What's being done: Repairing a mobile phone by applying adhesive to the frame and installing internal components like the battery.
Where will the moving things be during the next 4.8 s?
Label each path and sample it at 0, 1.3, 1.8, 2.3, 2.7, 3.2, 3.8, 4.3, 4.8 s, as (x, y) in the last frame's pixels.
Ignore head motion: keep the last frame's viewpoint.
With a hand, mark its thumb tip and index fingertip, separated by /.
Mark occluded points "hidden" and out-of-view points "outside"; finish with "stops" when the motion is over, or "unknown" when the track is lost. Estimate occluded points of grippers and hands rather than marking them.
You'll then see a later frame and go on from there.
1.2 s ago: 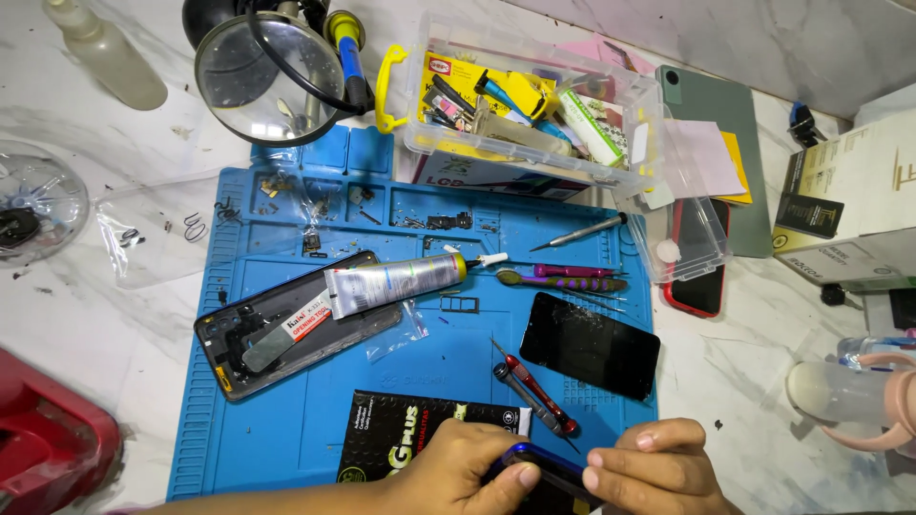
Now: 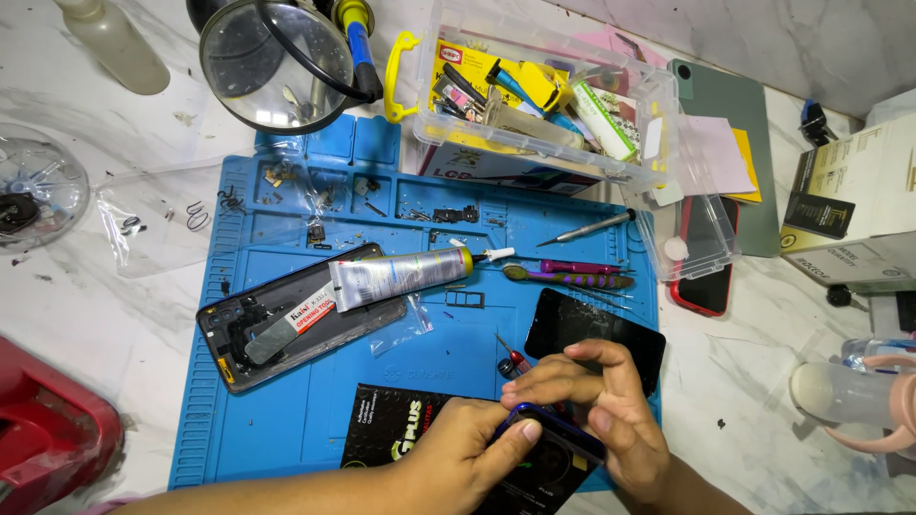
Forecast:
blue-framed phone with black printed screen film: (541, 469) (531, 462) (529, 457) (530, 455) (499, 421) (501, 428) (519, 445) (528, 456) (510, 429)
left hand: (535, 426)/(546, 433) (530, 406)/(514, 438) (523, 390)/(527, 433) (524, 389)/(541, 428) (507, 339)/(528, 357) (494, 332)/(530, 359) (523, 364)/(561, 345) (538, 383)/(567, 352) (515, 357)/(533, 338)
right hand: (590, 414)/(562, 368) (574, 398)/(535, 366) (581, 387)/(525, 370) (591, 383)/(532, 364) (624, 364)/(609, 345) (567, 357)/(562, 373) (588, 349)/(596, 281) (579, 348)/(569, 352) (601, 358)/(600, 324)

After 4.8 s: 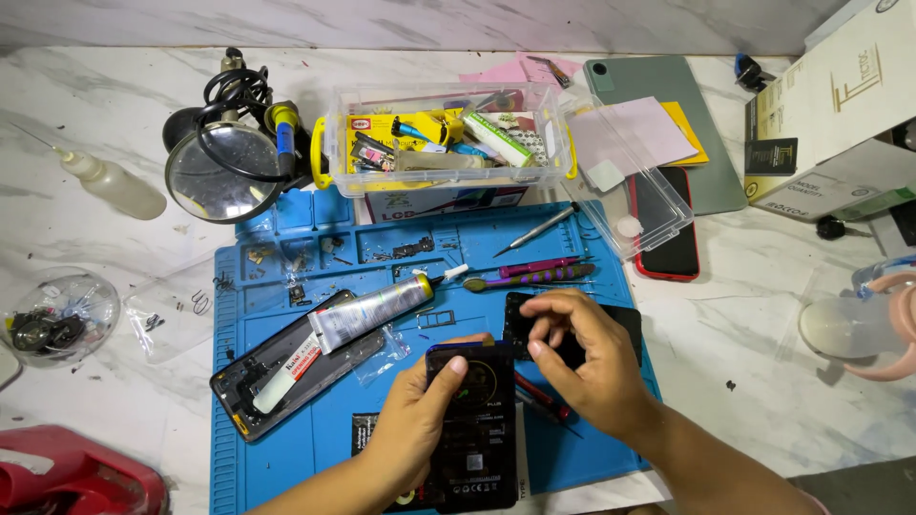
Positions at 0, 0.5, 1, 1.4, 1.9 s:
blue-framed phone with black printed screen film: (474, 426) (497, 443) (499, 452) (501, 450) (489, 436)
left hand: (463, 359)/(485, 340) (497, 422)/(510, 364) (503, 438)/(519, 381) (495, 427)/(512, 374) (488, 413)/(498, 356)
right hand: (534, 341)/(523, 312) (531, 388)/(518, 367) (544, 394)/(530, 381) (553, 378)/(530, 374) (522, 374)/(526, 372)

